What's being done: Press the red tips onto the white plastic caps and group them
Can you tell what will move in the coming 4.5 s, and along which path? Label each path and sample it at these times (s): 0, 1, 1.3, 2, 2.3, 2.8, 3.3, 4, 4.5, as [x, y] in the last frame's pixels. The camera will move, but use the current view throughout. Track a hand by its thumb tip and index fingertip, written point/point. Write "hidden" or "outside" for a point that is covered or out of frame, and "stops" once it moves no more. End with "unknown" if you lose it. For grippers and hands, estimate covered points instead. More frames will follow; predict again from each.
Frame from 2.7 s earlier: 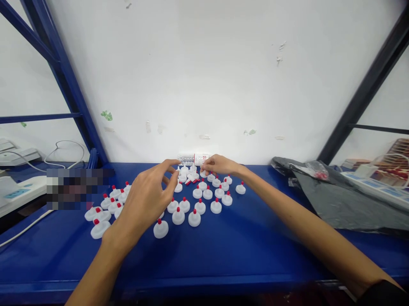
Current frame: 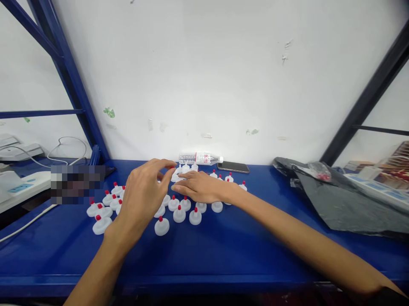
white plastic cap: [177, 177] [179, 178] [183, 178] [185, 176] [182, 177] [183, 179] [221, 157] [220, 173] hidden
left hand: [173, 169]/[176, 167] [178, 169]/[179, 170] [178, 170]/[181, 169] [182, 170]/[182, 171] [181, 168]/[181, 169] [188, 173]/[186, 155] [180, 168]/[181, 155] [180, 167]/[181, 157] [178, 166]/[181, 162]
right hand: [173, 190]/[181, 198] [177, 171]/[181, 172] [181, 175]/[180, 167] [182, 175]/[186, 168] [178, 172]/[179, 166] [178, 175]/[176, 169] [215, 152]/[218, 154] [215, 171]/[219, 174] [206, 156]/[206, 160]

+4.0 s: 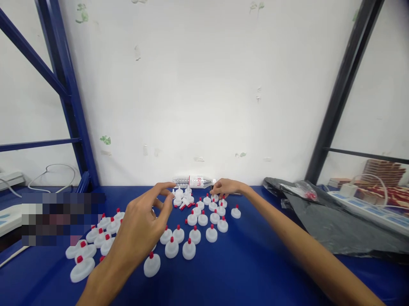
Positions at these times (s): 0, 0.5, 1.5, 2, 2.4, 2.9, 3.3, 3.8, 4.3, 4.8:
white plastic cap: hidden hidden hidden hidden hidden [171, 195] [178, 195] [179, 203] [175, 205] [199, 183]
small red tip: hidden hidden hidden hidden hidden hidden hidden [168, 197] [172, 194] [215, 196]
left hand: [175, 196]/[176, 185] [172, 195]/[176, 190] [170, 200]/[175, 200] [168, 194]/[172, 196] [166, 192]/[170, 190] [169, 194]/[171, 193] [176, 198]/[177, 198] [178, 199]/[165, 183] [176, 197]/[166, 180] [168, 187]/[166, 181]
right hand: [209, 195]/[214, 198] [200, 181]/[200, 184] [178, 212]/[173, 204] [176, 192]/[168, 187] unknown

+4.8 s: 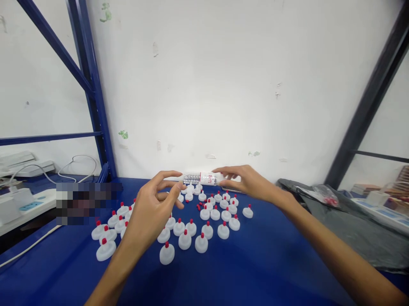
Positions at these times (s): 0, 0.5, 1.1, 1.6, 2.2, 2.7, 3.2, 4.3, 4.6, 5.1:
white plastic cap: [219, 179] [246, 203] stops
white plastic cap: hidden hidden [200, 196] [174, 192] [170, 192] [170, 192] [175, 190] [182, 193] [182, 191] [187, 189]
small red tip: [230, 194] [247, 197] hidden hidden hidden hidden [253, 196] stops
left hand: [186, 181]/[182, 176] [184, 186]/[184, 183] [179, 185]/[182, 182] [187, 189]/[184, 187] [180, 188]/[177, 198] [180, 188]/[178, 189] [185, 190]/[179, 187] [189, 195]/[190, 191] [191, 195]/[188, 187] [194, 190]/[186, 178]
right hand: [220, 185]/[212, 174] [244, 204]/[240, 199] [201, 195]/[202, 195] [178, 179]/[181, 189] [209, 200]/[203, 202] [206, 197]/[199, 197] [194, 181]/[187, 173] [193, 191]/[181, 175] [189, 187]/[183, 177] [185, 186]/[184, 183]

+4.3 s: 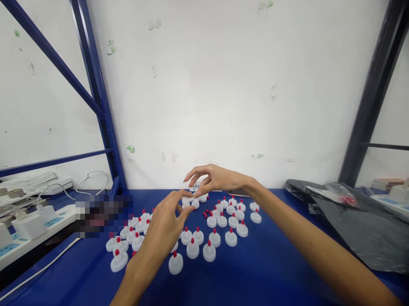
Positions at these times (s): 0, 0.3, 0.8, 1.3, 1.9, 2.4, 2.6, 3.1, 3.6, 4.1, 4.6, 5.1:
white plastic cap: [187, 201] [186, 200] [190, 197] [186, 194] [187, 195] [186, 191] [179, 187] [199, 186] [213, 203] hidden hidden hidden
white plastic cap: hidden hidden hidden hidden hidden hidden hidden hidden hidden [207, 198] [186, 199] [181, 196]
left hand: [193, 203]/[194, 199] [195, 203]/[192, 195] [197, 198]/[189, 186] [194, 196]/[180, 191] [197, 194]/[180, 195] [189, 188]/[174, 195] [178, 184]/[168, 195] [178, 185]/[178, 191] [182, 188]/[182, 194] [184, 191]/[184, 197] [194, 197]/[191, 191] [192, 194]/[187, 192]
right hand: [196, 198]/[185, 184] [192, 195]/[186, 186] [188, 195]/[187, 191] [184, 191]/[187, 190] [177, 180]/[185, 187] [176, 172]/[188, 184] [174, 174]/[178, 182] [191, 182]/[189, 181] [208, 204]/[208, 201] [209, 197]/[205, 198] [183, 191]/[182, 189] [209, 209]/[209, 209]

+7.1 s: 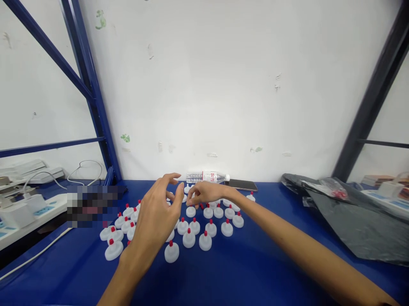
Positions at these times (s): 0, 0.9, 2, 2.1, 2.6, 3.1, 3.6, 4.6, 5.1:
white plastic cap: hidden [185, 187] [183, 192] [183, 192] [182, 193] [184, 189] [189, 191] [195, 201] [195, 201]
small red tip: hidden hidden hidden [204, 196] [199, 189] [186, 181] [189, 182] [195, 195] [195, 195]
left hand: [184, 185]/[182, 176] [192, 190]/[187, 179] [186, 194]/[181, 181] [186, 195]/[182, 182] [185, 196]/[183, 183] [186, 191]/[182, 178] stops
right hand: [189, 204]/[189, 207] [187, 177]/[187, 182] [207, 196]/[204, 197] [207, 200]/[205, 197] [202, 193]/[199, 194] [188, 183]/[183, 183] [188, 185]/[187, 187] [201, 188]/[195, 187] [197, 182]/[195, 183]

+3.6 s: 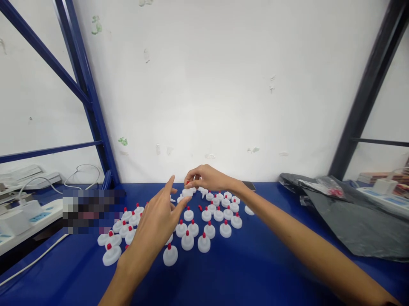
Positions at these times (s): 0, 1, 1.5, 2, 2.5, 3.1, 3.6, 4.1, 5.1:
white plastic cap: [187, 193] [193, 203] stops
white plastic cap: hidden [193, 190] [193, 187] [184, 192] [183, 193] [180, 196] [182, 192] [198, 195] [201, 207]
small red tip: [187, 184] [193, 197] stops
small red tip: hidden hidden hidden hidden [200, 206] [193, 187] [185, 185] [198, 189] [201, 201]
left hand: [187, 194]/[175, 176] [182, 194]/[178, 177] [185, 195]/[180, 181] [187, 193]/[184, 187] [188, 193]/[184, 189] [187, 196]/[185, 187] [186, 193]/[183, 181] [186, 188]/[184, 180] [184, 191]/[185, 188]
right hand: [186, 188]/[185, 189] [200, 189]/[194, 189] [195, 184]/[193, 185] [199, 195]/[200, 197] [202, 207]/[202, 208] [196, 190]/[193, 191] [191, 187]/[185, 189] [200, 190]/[196, 194] [204, 194]/[204, 192]

